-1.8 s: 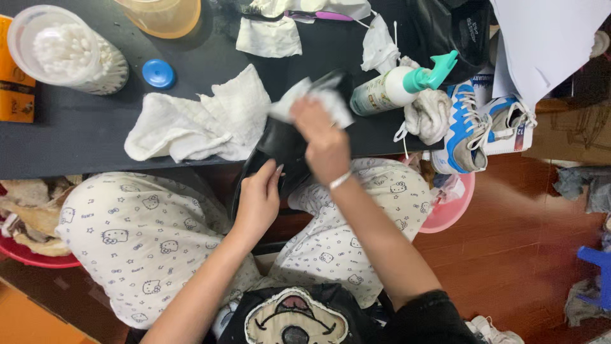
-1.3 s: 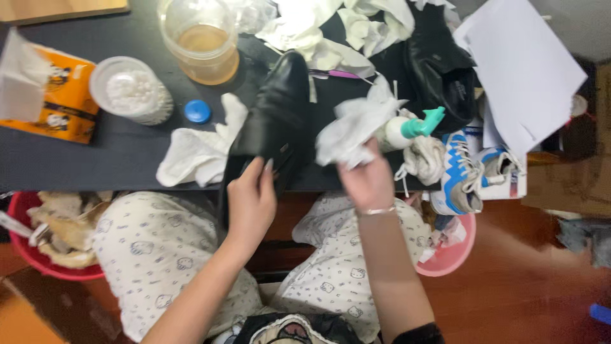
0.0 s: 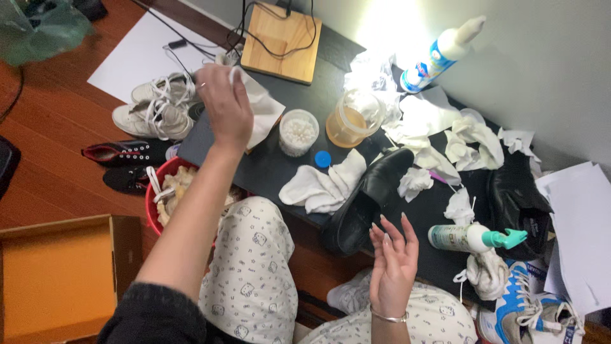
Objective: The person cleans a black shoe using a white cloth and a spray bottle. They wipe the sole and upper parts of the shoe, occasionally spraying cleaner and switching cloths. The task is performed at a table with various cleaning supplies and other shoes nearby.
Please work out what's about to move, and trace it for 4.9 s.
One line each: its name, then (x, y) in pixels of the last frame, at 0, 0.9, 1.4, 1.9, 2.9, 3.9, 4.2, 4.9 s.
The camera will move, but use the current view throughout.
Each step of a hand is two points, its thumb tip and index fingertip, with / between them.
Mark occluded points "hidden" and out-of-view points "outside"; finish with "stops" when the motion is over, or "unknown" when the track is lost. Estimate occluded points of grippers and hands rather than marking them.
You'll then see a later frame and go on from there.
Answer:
black leather shoe: (368, 199) (368, 199) (368, 199) (369, 201) (370, 206) (365, 203) (365, 208) (383, 194)
white tissue sheet: (256, 107) (253, 87) (126, 213) (354, 201) (418, 167) (411, 181) (372, 202) (380, 199)
orange panda tissue pack: hidden (236, 159) (242, 149) (250, 136) stops
left hand: (249, 86)/(238, 79) (272, 102)/(232, 54) (237, 168)/(210, 124) (331, 199)/(339, 190) (346, 251)/(348, 241) (340, 250)/(342, 245) (328, 241)/(330, 241) (336, 174)/(382, 195)
right hand: (388, 237)/(401, 217) (363, 242)/(365, 223) (363, 241)/(364, 224) (396, 263)/(357, 228) (413, 178)/(408, 164) (405, 189)/(401, 177) (393, 221)/(386, 204) (396, 226)/(394, 202)

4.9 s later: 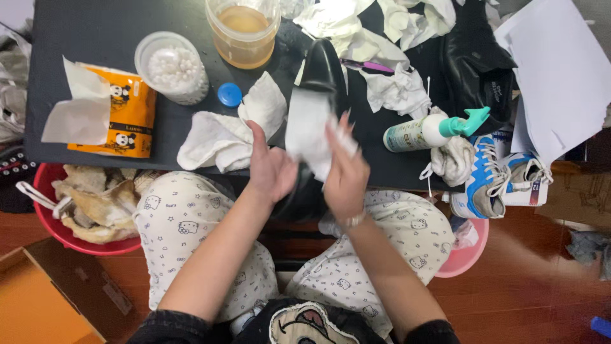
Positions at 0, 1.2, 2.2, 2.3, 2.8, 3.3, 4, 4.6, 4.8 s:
black leather shoe: (315, 119) (307, 130) (325, 140) (352, 173) (305, 174) (289, 165) (299, 160) (286, 149) (290, 151)
white tissue sheet: (310, 129) (284, 218) (397, 196) (454, 200) (403, 174) (307, 151) (359, 133) (383, 138) (384, 138)
left hand: (246, 121)/(313, 123) (252, 130)/(298, 122) (280, 139)/(313, 139) (315, 192)/(326, 167) (323, 175)/(323, 159) (330, 168)/(331, 154) (325, 170)/(326, 157) (303, 182)/(315, 156) (320, 192)/(317, 162)
right hand: (334, 157)/(322, 132) (307, 221)/(292, 204) (390, 206)/(393, 196) (408, 200)/(425, 189) (409, 182)/(420, 160) (322, 171)/(312, 153) (366, 155)/(352, 131) (382, 155)/(385, 130) (382, 157)/(386, 134)

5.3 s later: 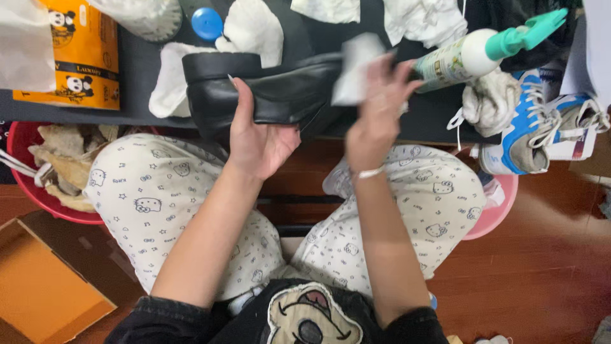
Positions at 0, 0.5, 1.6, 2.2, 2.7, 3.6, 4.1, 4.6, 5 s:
black leather shoe: (267, 94) (288, 110) (293, 196) (303, 205) (353, 209) (295, 269) (296, 247) (309, 248) (308, 247)
white tissue sheet: (360, 69) (427, 121) (280, 94) (312, 135) (348, 128) (275, 241) (345, 238) (319, 267) (316, 272)
left hand: (234, 80)/(297, 83) (323, 132)/(323, 116) (295, 168)/(276, 137) (317, 207)/(311, 172) (313, 231)/(317, 204) (279, 259)/(272, 266) (259, 232)/(269, 242) (287, 222)/(296, 242) (289, 223)/(294, 247)
right hand: (353, 112)/(343, 79) (410, 142)/(408, 123) (297, 108)/(291, 94) (320, 134)/(308, 132) (361, 156)/(336, 151) (308, 234)/(297, 229) (352, 265)/(332, 246) (329, 284)/(329, 274) (325, 281)/(328, 272)

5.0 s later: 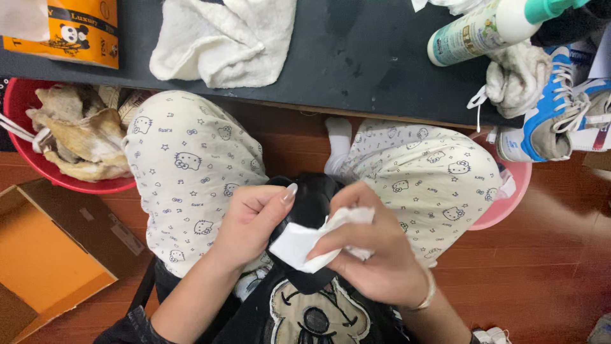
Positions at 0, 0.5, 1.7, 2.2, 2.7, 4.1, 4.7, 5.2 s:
black leather shoe: (307, 220) (302, 226) (294, 195) (318, 228) (289, 217) (295, 148) (307, 166) (307, 173)
white tissue sheet: (315, 241) (328, 237) (294, 159) (303, 171) (291, 149) (363, 208) (370, 208) (357, 218)
left hand: (290, 194)/(293, 220) (286, 195)/(282, 222) (265, 215)/(303, 191) (295, 232)/(306, 212) (249, 208)/(269, 192) (282, 168)/(275, 132) (298, 205)/(293, 166) (305, 213)/(297, 177)
right hand: (323, 250)/(327, 240) (330, 247)/(328, 246) (322, 190)/(316, 172) (333, 177)/(309, 171) (298, 171)/(281, 168) (362, 228)/(359, 210) (325, 209)/(333, 205) (336, 211)/(347, 197)

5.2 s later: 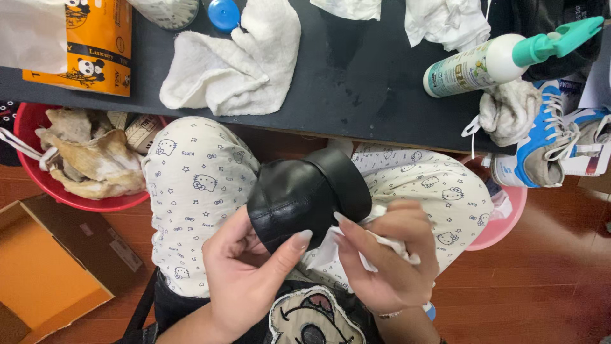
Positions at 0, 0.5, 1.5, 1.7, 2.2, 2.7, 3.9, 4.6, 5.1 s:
black leather shoe: (305, 199) (316, 203) (320, 206) (322, 206) (322, 206) (325, 206) (321, 209) (307, 219) (322, 273)
white tissue sheet: (353, 244) (373, 261) (372, 262) (372, 261) (372, 262) (376, 262) (430, 216) (341, 203) (321, 170)
left hand: (303, 238)/(295, 202) (315, 244)/(305, 209) (324, 251)/(312, 210) (327, 251)/(314, 211) (327, 250)/(314, 211) (331, 251)/(318, 212) (324, 251)/(315, 212) (302, 230)/(309, 243) outside
right hand: (334, 236)/(344, 225) (359, 240)/(377, 237) (357, 239)/(378, 233) (358, 238)/(375, 232) (367, 237)/(382, 229) (366, 239)/(378, 230) (455, 182)/(458, 186) (356, 251)/(332, 221) (337, 198)/(325, 190)

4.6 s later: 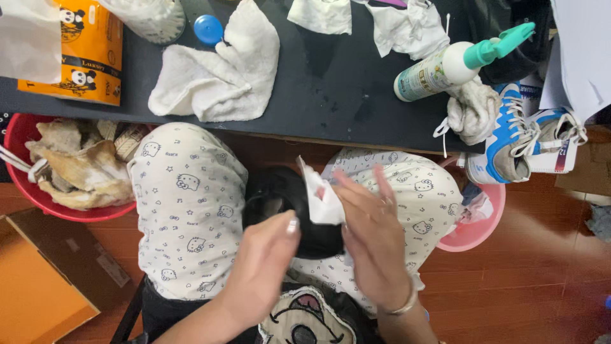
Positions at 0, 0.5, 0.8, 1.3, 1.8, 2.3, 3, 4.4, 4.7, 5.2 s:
black leather shoe: (291, 212) (303, 254) (309, 193) (290, 116) (288, 115) (288, 117) (302, 158) (305, 109) (308, 92) (303, 76)
white tissue sheet: (322, 196) (308, 173) (345, 209) (373, 147) (365, 108) (336, 48) (339, 105) (366, 129) (312, 151) (356, 154)
left hand: (287, 221)/(294, 235) (335, 316)/(293, 320) (240, 270)/(196, 268) (288, 214)/(267, 222) (233, 167)/(204, 138) (221, 188)/(234, 150) (293, 215)/(289, 217) (257, 190)/(258, 201) (253, 163)/(264, 165) (279, 185)/(272, 130)
right hand: (338, 240)/(314, 212) (324, 199)/(313, 192) (356, 181)/(342, 164) (369, 155)/(376, 132) (375, 112)/(379, 87) (336, 92)/(321, 63) (363, 136)/(352, 114) (365, 139)/(366, 119) (317, 166)/(319, 144) (363, 165)/(363, 142)

